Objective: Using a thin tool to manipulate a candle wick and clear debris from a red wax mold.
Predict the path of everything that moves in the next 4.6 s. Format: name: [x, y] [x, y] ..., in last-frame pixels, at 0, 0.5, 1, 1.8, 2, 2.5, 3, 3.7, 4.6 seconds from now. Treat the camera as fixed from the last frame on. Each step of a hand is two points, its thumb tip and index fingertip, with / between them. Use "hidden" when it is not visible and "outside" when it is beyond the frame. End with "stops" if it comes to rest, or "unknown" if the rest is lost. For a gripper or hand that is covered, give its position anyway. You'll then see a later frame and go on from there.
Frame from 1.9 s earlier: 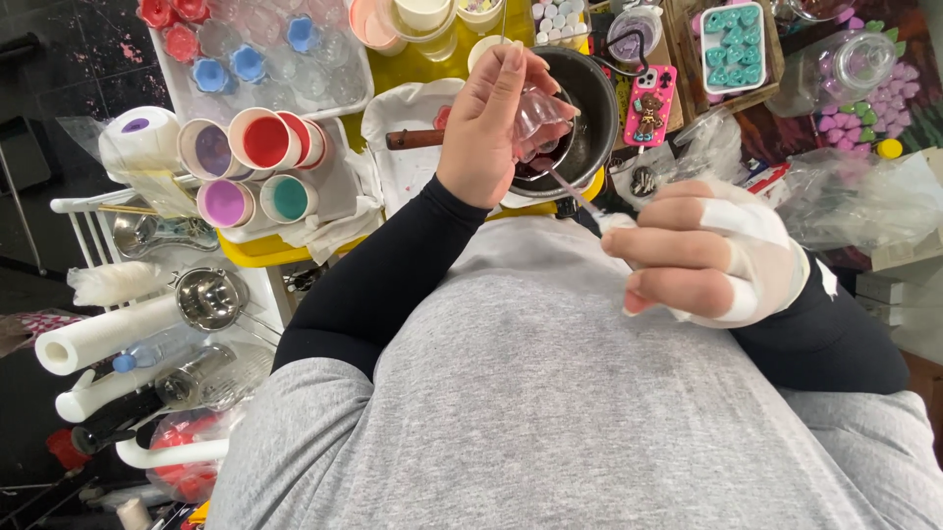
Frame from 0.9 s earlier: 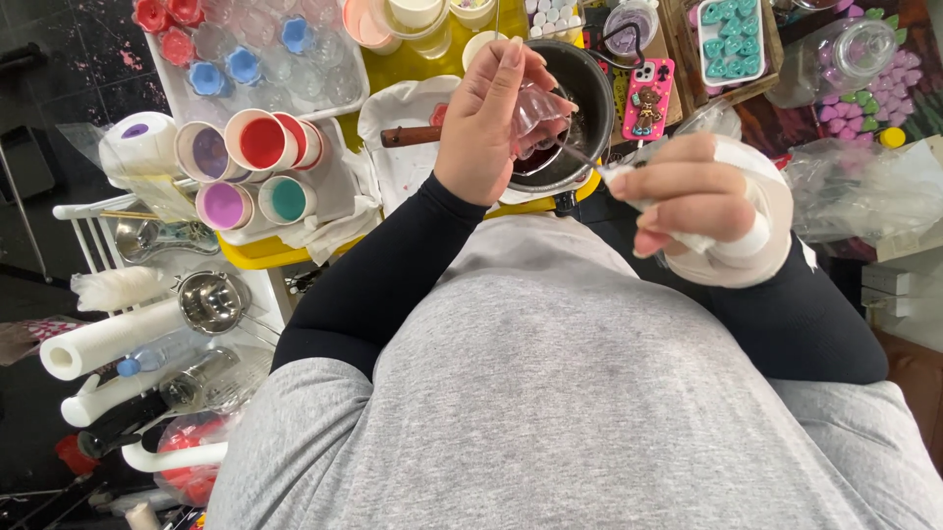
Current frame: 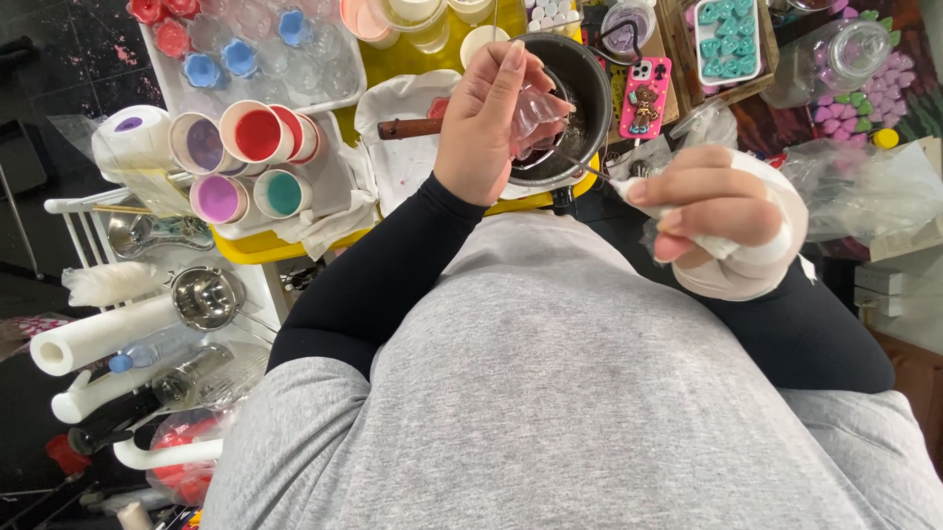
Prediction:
clear plastic flower mold: [538, 115] [541, 115] [540, 116] [535, 115] [538, 114] [535, 113] [534, 115] [528, 112] [517, 110]
thin metal tool with tissue-wrapped handle: [622, 187] [601, 177] [597, 167] [609, 184] [605, 167] [610, 154] [621, 192] [618, 196] [587, 188]
left hand: [510, 54]/[531, 72] [514, 56]/[534, 72] [515, 56]/[535, 69] [511, 56]/[529, 69] [514, 53]/[532, 66] [513, 53]/[528, 69] [511, 55]/[527, 68] [502, 54]/[520, 63] [459, 37]/[508, 58]
right hand: [638, 243]/[681, 216] [593, 242]/[628, 219] [593, 225]/[631, 204] [616, 242]/[660, 219] [595, 225]/[635, 200] [612, 217]/[652, 191] [630, 252]/[675, 225] [635, 264]/[675, 230] [590, 244]/[626, 226]

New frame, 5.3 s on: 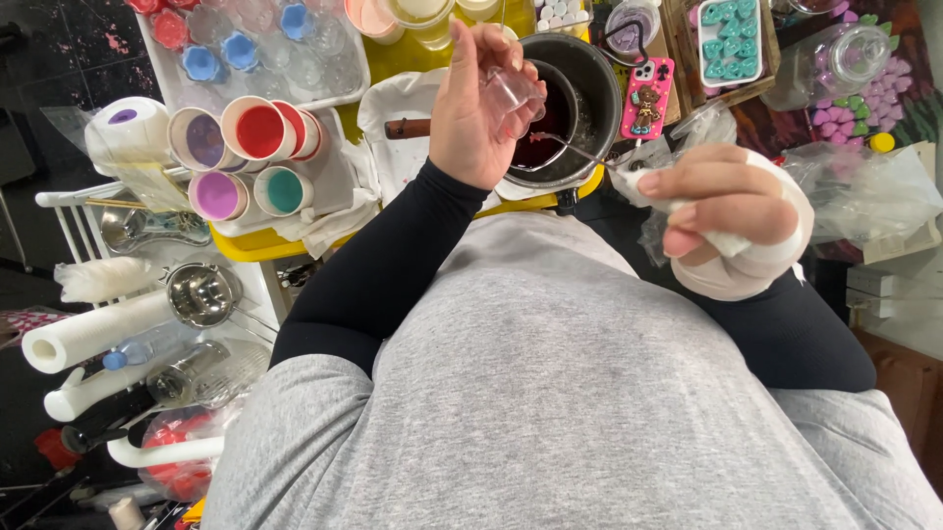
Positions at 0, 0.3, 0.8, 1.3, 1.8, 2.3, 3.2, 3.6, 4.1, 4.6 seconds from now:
clear plastic flower mold: [511, 97] [525, 104] [530, 112] [532, 113] [532, 113] [529, 115] [531, 123] [525, 120] [533, 113] [538, 118]
thin metal tool with tissue-wrapped handle: [620, 175] [600, 152] [590, 164] [604, 148] [606, 171] [607, 176] [601, 181] [599, 193] [618, 174] [602, 167]
left hand: [449, 30]/[497, 50] [498, 39]/[513, 53] [514, 39]/[519, 50] [521, 41]/[522, 45] [523, 44]/[524, 48] [525, 48]/[524, 45] [526, 56]/[525, 53] [519, 54]/[519, 50] [513, 52]/[526, 58] [536, 64]/[532, 65]
right hand: [652, 243]/[686, 212] [602, 199]/[645, 178] [585, 211]/[623, 195] [604, 201]/[644, 179] [609, 219]/[650, 200] [610, 232]/[648, 208] [611, 224]/[651, 213] [605, 245]/[644, 222] [652, 190]/[684, 182] [608, 174]/[638, 167]

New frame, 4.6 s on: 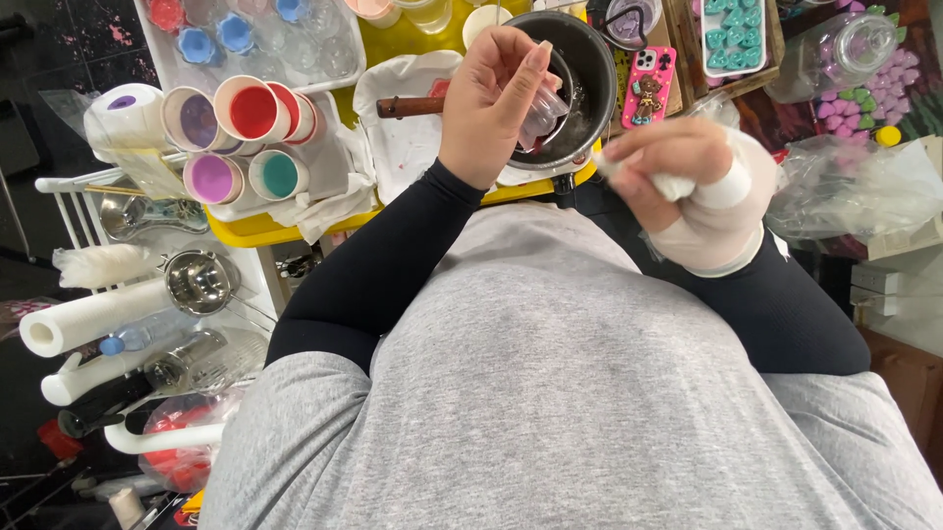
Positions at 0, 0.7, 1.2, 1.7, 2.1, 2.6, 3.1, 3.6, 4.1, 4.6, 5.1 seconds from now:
clear plastic flower mold: [541, 112] [541, 114] [548, 119] [531, 103] [524, 114] [497, 108] [437, 127] [63, 114] outside outside outside
thin metal tool with tissue-wrapped handle: [606, 162] [603, 162] [593, 151] [643, 148] [599, 146] [609, 154] [579, 165] [543, 164] [522, 125] [504, 82] [525, 85]
left hand: [539, 57]/[535, 58] [541, 57]/[534, 57] [556, 62]/[547, 62] [503, 33]/[513, 43] [489, 32]/[509, 53] [434, 34]/[490, 58] [409, 64]/[475, 100] [342, 193]/[333, 109] [148, 63]/[87, 14] [139, 40]/[97, 2] [168, 41]/[135, 14]
right hand: [612, 169]/[643, 163] [605, 167]/[632, 161] [580, 156]/[608, 142] [661, 144]/[680, 138] [578, 174]/[605, 164] [592, 188]/[621, 180] [572, 183]/[579, 171] [542, 188]/[543, 172] [514, 139]/[520, 129] [504, 102]/[514, 101] [526, 102]/[535, 101]

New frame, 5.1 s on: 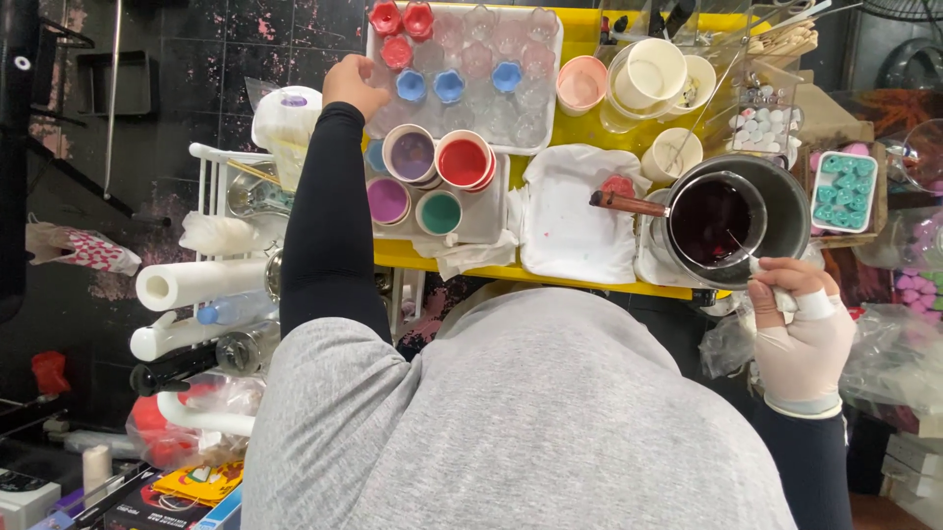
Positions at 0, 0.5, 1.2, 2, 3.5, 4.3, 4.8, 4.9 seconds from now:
clear plastic flower mold: [379, 79] [449, 115] [715, 251] stops
thin metal tool with tissue-wrapped handle: [756, 268] [766, 277] [840, 302] [884, 320] [876, 445] [822, 427] [827, 404] [822, 389]
mold filled with red wax: [619, 188] [619, 188] [618, 206] [585, 238] [693, 311] [670, 313] [660, 311] [662, 313]
left hand: [385, 94]/[367, 66] [400, 103]/[372, 65] [641, 233]/[636, 195] [624, 258]/[601, 230] [745, 351]/[759, 318] [720, 356]/[734, 316] [715, 349]/[720, 310] [715, 350]/[724, 313]
right hand: [751, 282]/[762, 285] [748, 295]/[758, 294] [859, 322]/[870, 326] [919, 338]/outside [887, 512]/[930, 488] [786, 446]/[856, 450] [826, 411]/[868, 411] [833, 390]/[872, 390]

